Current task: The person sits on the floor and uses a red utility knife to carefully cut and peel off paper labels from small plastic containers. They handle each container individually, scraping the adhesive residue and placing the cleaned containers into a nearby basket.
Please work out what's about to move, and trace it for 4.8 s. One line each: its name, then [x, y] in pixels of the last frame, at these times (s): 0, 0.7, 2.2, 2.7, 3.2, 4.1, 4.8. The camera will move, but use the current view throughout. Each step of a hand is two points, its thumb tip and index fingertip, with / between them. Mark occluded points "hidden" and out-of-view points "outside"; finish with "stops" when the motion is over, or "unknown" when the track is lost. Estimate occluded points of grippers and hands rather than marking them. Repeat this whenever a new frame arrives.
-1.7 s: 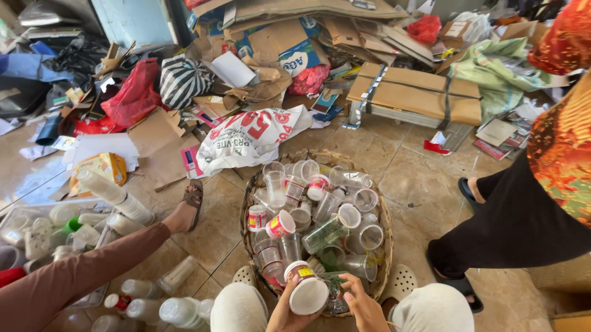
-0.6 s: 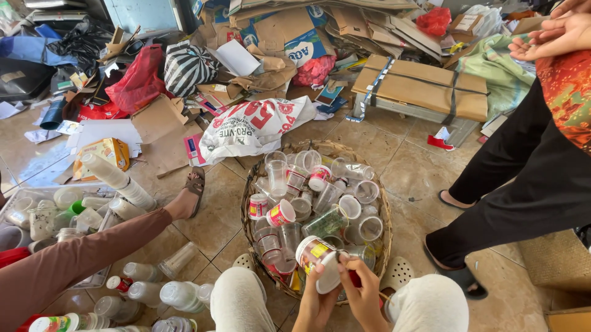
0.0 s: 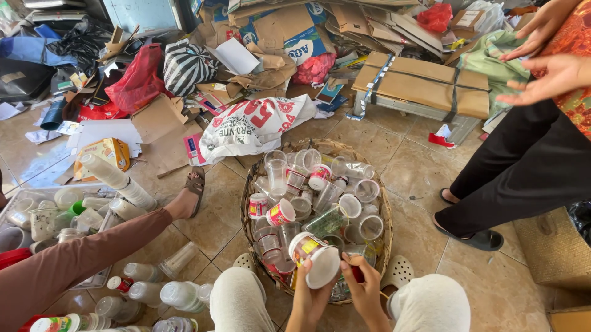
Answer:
white plastic cup with brown and yellow label: [315, 259] [313, 248] hidden hidden [322, 279] [314, 274] [314, 274]
red utility knife: [356, 272] [360, 260] [343, 292] [345, 295] [349, 298] [341, 294] [343, 294]
left hand: [307, 263]/[321, 251] [296, 244]/[317, 231] unknown
right hand: [341, 267]/[345, 268] [344, 255]/[349, 253] [348, 271]/[338, 276] [350, 273]/[340, 269] [350, 280]/[343, 275] [345, 272]/[337, 276] [341, 277]/[335, 275]

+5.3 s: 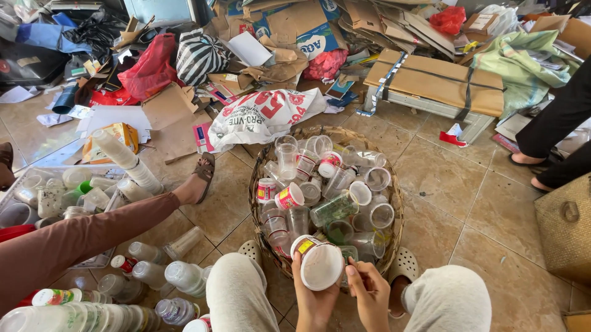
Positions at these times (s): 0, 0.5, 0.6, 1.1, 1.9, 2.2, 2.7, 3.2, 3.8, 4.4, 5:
white plastic cup with brown and yellow label: [318, 262] [321, 262] [324, 263] [321, 263] [319, 266] [310, 266] hidden hidden [331, 266] stops
red utility knife: [356, 272] [364, 281] [365, 283] [364, 283] [369, 284] [366, 285] [374, 276] [374, 278] [376, 285] [377, 280] [378, 279]
left hand: [294, 256]/[319, 246] [305, 258]/[330, 245] [308, 260]/[334, 247] [302, 262]/[330, 245] [303, 266]/[325, 246] [291, 269]/[310, 243] unknown
right hand: [350, 271]/[346, 266] [347, 277]/[353, 281] [347, 278]/[354, 280] [347, 279]/[352, 280] [349, 279]/[349, 260] [349, 281]/[345, 263] [356, 270]/[357, 255] [354, 276]/[354, 260] [359, 284]/[363, 262] [359, 281]/[362, 263] [365, 279]/[364, 260]

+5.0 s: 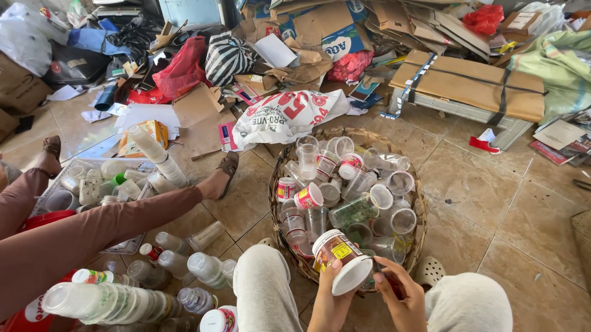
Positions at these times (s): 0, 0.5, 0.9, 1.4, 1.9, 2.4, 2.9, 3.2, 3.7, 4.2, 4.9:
white plastic cup with brown and yellow label: [343, 261] [342, 261] [347, 260] [350, 256] [349, 255] [353, 256] [344, 258] [347, 259] [341, 259] [351, 258] [330, 256]
red utility knife: [390, 281] [389, 276] [382, 284] [382, 282] [384, 270] [385, 269] [379, 271] [378, 275] [373, 273] [381, 288] [362, 273]
left hand: [335, 264]/[350, 248] [335, 263]/[347, 248] [343, 261]/[348, 246] [342, 256]/[351, 248] [337, 251]/[359, 244] [341, 253]/[362, 250] [334, 254]/[352, 249] [334, 256]/[353, 251] [329, 253]/[348, 249] [338, 253]/[358, 250] [320, 253]/[337, 249]
right hand: [377, 280]/[377, 262] [377, 276]/[375, 258] [381, 266]/[379, 250] [383, 267]/[378, 251] [378, 272]/[377, 254] [381, 271]/[380, 253] [373, 271]/[371, 253] [374, 272]/[372, 254] [368, 270]/[366, 252] [378, 272]/[375, 253] [360, 269]/[358, 249]

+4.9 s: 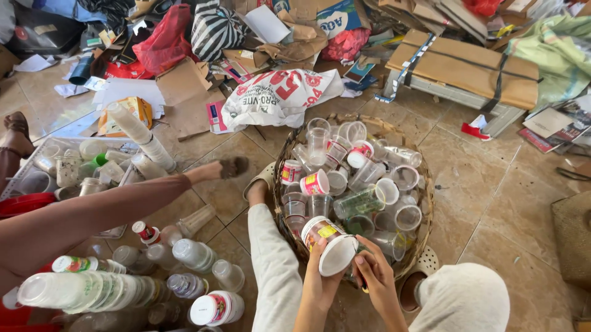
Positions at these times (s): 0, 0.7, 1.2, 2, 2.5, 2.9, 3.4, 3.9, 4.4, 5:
red utility knife: [361, 263] [371, 260] [361, 266] [358, 258] [356, 256] [366, 266] [358, 258] [365, 256] [367, 268] [363, 247]
left hand: [319, 243]/[336, 238] [325, 239]/[344, 236] [316, 239]/[332, 236] [315, 240]/[331, 235] [313, 239]/[331, 234] [323, 240]/[340, 233] [316, 236]/[335, 230] [321, 237]/[339, 232] [322, 236]/[339, 230] [311, 230]/[336, 222]
right hand: [359, 259]/[357, 238] [365, 256]/[363, 238] [358, 251]/[353, 235] [357, 256]/[353, 237] [356, 257]/[352, 237] [364, 259]/[363, 237] [356, 259]/[356, 233] [361, 258]/[360, 236] [363, 257]/[362, 234] [364, 247]/[356, 231]

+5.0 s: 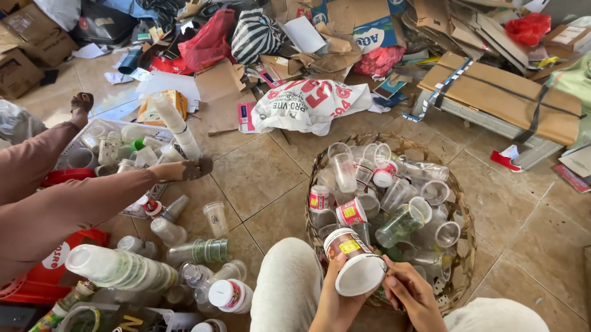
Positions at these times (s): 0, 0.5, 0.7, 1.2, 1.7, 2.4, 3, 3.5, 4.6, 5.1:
white plastic cup with brown and yellow label: [354, 262] [345, 262] [345, 264] [359, 271] [360, 275] [360, 277] [360, 278] [367, 276] [364, 277] [364, 280]
red utility knife: [389, 279] [381, 277] [387, 281] [399, 296] [398, 298] [398, 300] [398, 301] [404, 301] [402, 299] [398, 300]
left hand: [339, 256]/[364, 250] [329, 254]/[352, 249] [327, 254]/[350, 247] [345, 262]/[362, 262] [347, 268]/[364, 266] [346, 266]/[363, 265] [346, 268]/[363, 264] [354, 267]/[370, 265] [354, 268]/[368, 265] [361, 273]/[361, 264]
right hand: [390, 280]/[382, 261] [378, 281]/[371, 260] [376, 284]/[372, 260] [384, 296]/[390, 270] [386, 299]/[391, 273] [385, 299]/[390, 274] [386, 300]/[389, 275] [392, 298]/[395, 275] [387, 295]/[395, 276] [386, 291]/[393, 273]

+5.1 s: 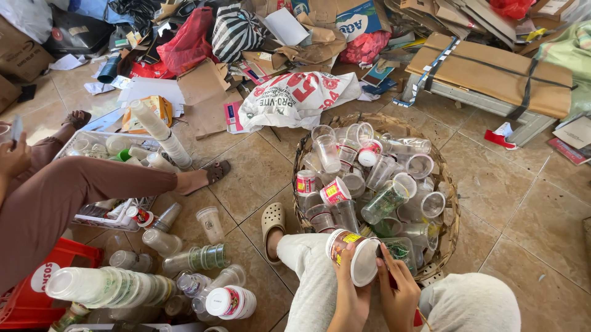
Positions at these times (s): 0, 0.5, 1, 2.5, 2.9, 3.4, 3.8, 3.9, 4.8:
white plastic cup with brown and yellow label: [354, 256] [354, 257] [357, 254] [358, 251] [356, 267] [363, 258] [360, 254] [360, 255] [369, 261]
red utility knife: [388, 272] [388, 269] [402, 275] [445, 280] [438, 267] [431, 266] [431, 266] [433, 267] [423, 262]
left hand: [349, 248]/[351, 242] [347, 247]/[353, 243] [354, 250]/[355, 240] [357, 251]/[353, 237] [357, 265]/[352, 249] [361, 259]/[363, 246] [355, 253]/[360, 242] [354, 252]/[358, 242] [364, 264]/[369, 248]
right hand: [376, 265]/[381, 247] [379, 264]/[382, 246] [390, 274]/[396, 255] [437, 264]/[442, 266] [434, 250]/[440, 249] [423, 253]/[427, 252] [422, 253]/[426, 251] [425, 252]/[429, 251] [413, 250]/[415, 247]

